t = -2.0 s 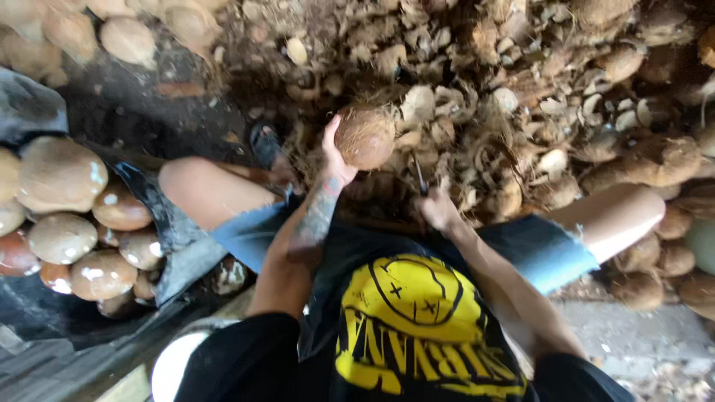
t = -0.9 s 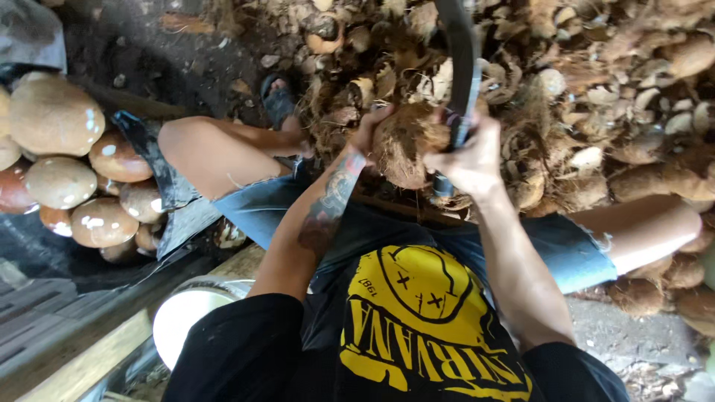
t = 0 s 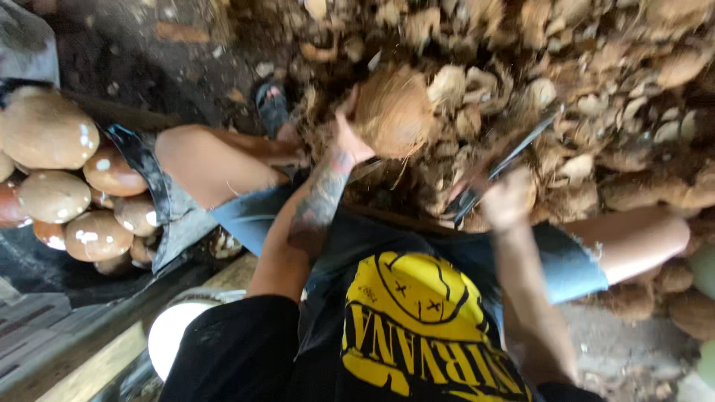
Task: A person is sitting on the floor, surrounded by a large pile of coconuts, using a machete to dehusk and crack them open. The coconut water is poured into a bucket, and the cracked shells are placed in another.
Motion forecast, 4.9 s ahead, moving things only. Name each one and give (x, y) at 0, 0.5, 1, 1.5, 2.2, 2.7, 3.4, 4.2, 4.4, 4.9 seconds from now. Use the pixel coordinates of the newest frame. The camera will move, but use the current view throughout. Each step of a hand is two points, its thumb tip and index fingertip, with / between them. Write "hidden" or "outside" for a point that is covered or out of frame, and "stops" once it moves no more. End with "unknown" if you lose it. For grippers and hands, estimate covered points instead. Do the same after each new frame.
brown coconut: (392, 113) (378, 117) (377, 120) (378, 111) (378, 108) (385, 110) (380, 126) (373, 117) (376, 112) (379, 116)
curved machete: (508, 160) (604, 237) (496, 259) (409, 155) (463, 233) (441, 151) (489, 131) (492, 272) (436, 177) (431, 157)
left hand: (358, 90)/(396, 94) (353, 93)/(379, 96) (360, 95)/(375, 99) (358, 86)/(377, 90) (346, 86)/(375, 93) (353, 90)/(382, 92) (363, 97)/(390, 103) (343, 106)/(370, 106) (344, 100)/(370, 100) (344, 91)/(369, 92)
right hand: (462, 164)/(464, 178) (440, 224)/(451, 230) (423, 228)/(422, 232) (408, 217)/(413, 235) (424, 229)/(424, 231) (422, 226)/(426, 238) (454, 201)/(471, 193) (428, 223)/(433, 231) (427, 209)/(429, 234) (422, 217)/(428, 236)

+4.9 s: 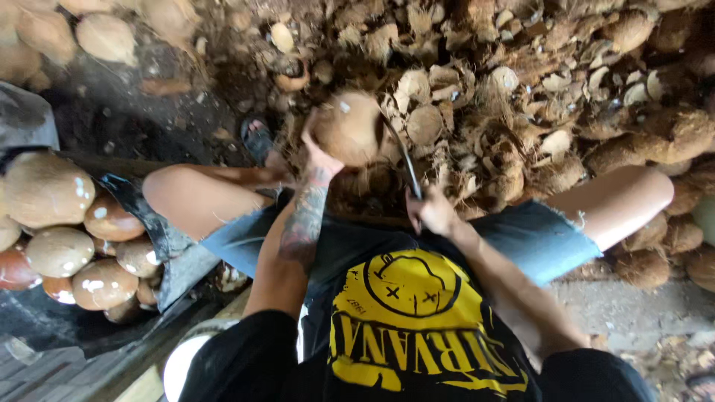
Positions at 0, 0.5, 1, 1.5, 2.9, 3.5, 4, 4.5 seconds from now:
curved machete: (403, 156) (384, 160) (385, 164) (606, 186) (485, 258) (456, 190) (562, 218) (443, 138)
left hand: (312, 111)/(337, 108) (312, 103)/(324, 99) (319, 101)/(334, 97) (331, 112)/(345, 113) (325, 120)/(339, 119) (313, 117)/(334, 111) (327, 120)/(338, 121) (317, 114)/(337, 112)
right hand: (406, 215)/(414, 232) (397, 226)/(400, 233) (385, 225)/(387, 225) (438, 264)/(444, 252) (409, 211)/(416, 217) (407, 211)/(408, 221) (406, 220)/(399, 221) (412, 204)/(412, 216)

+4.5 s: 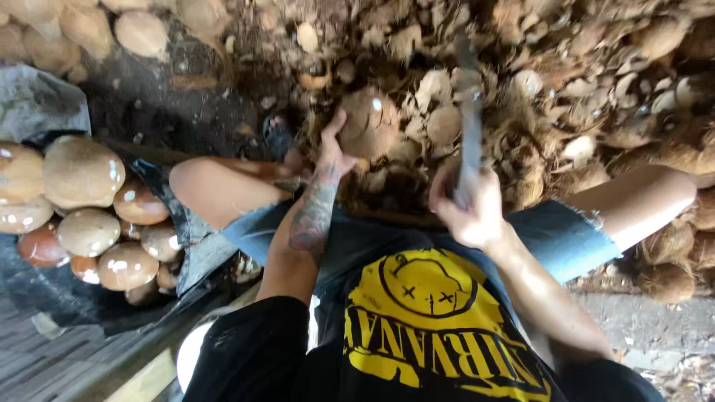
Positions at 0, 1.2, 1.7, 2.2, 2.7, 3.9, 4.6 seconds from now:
curved machete: (469, 128) (457, 131) (403, 148) (414, 141) (639, 253) (404, 158) (397, 152)
left hand: (341, 105)/(360, 104) (336, 105)/(356, 102) (346, 106)/(363, 101) (339, 103)/(359, 95) (341, 105)/(363, 102) (329, 108)/(351, 101) (325, 106)/(350, 101)
right hand: (434, 195)/(434, 206) (435, 192)/(441, 200) (414, 208)/(427, 227) (393, 204)/(398, 206) (445, 224)/(451, 218) (405, 228)/(409, 236) (415, 217)/(425, 224)

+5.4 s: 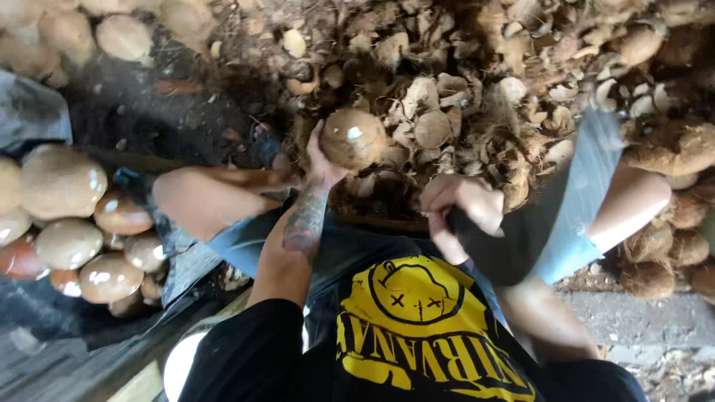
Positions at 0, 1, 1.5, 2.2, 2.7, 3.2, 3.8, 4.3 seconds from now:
brown coconut: (353, 138) (351, 136) (368, 128) (359, 130) (364, 134) (364, 139) (357, 137) (362, 128)
curved machete: (553, 218) (400, 166) (563, 322) (395, 156) (473, 254) (541, 222) (528, 246) (392, 152)
left hand: (322, 123)/(344, 125) (326, 117)/(335, 117) (342, 109)/(355, 110) (341, 116)/(353, 117) (341, 119)/(355, 121) (341, 115)/(358, 125) (333, 121)/(348, 127) (329, 104)/(347, 109)
right hand: (424, 213)/(424, 217) (410, 231)/(417, 231) (426, 227)/(434, 230) (406, 206)/(413, 197) (418, 215)/(417, 216) (433, 206)/(431, 213) (423, 198)/(422, 205) (406, 218)/(417, 219)

